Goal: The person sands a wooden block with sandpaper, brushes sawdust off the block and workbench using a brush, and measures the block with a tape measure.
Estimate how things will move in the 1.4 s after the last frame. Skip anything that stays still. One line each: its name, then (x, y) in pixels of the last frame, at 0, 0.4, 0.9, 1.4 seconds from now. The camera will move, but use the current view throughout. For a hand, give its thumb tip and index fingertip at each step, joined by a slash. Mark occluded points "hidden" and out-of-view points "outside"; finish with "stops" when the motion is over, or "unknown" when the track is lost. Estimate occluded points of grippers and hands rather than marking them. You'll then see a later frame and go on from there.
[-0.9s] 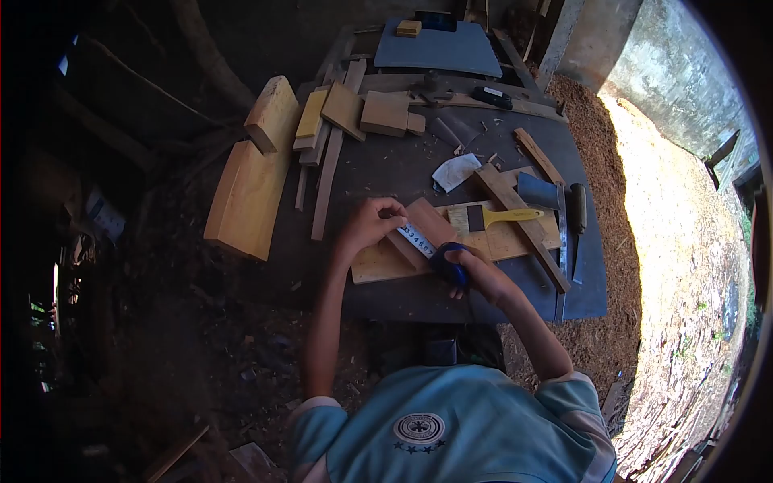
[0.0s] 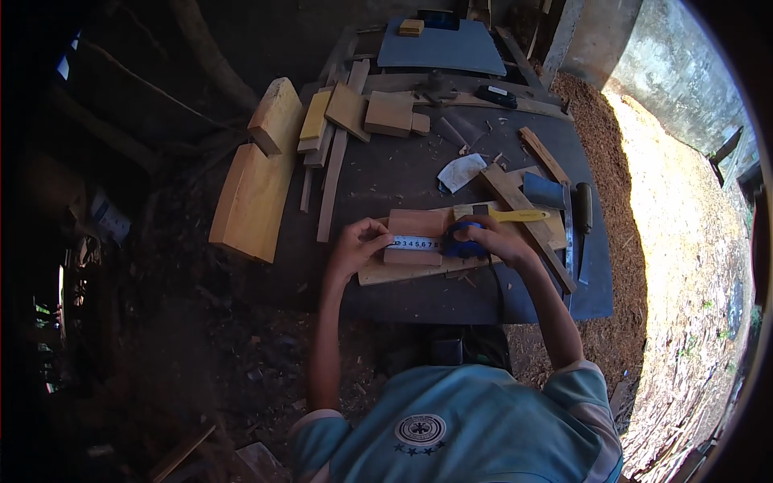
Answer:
blue tape measure: (463, 240) (470, 244) (463, 249) (478, 256)
right hand: (459, 234)/(461, 225) (464, 233)/(461, 232) (456, 238)/(445, 235) (476, 247)/(462, 238)

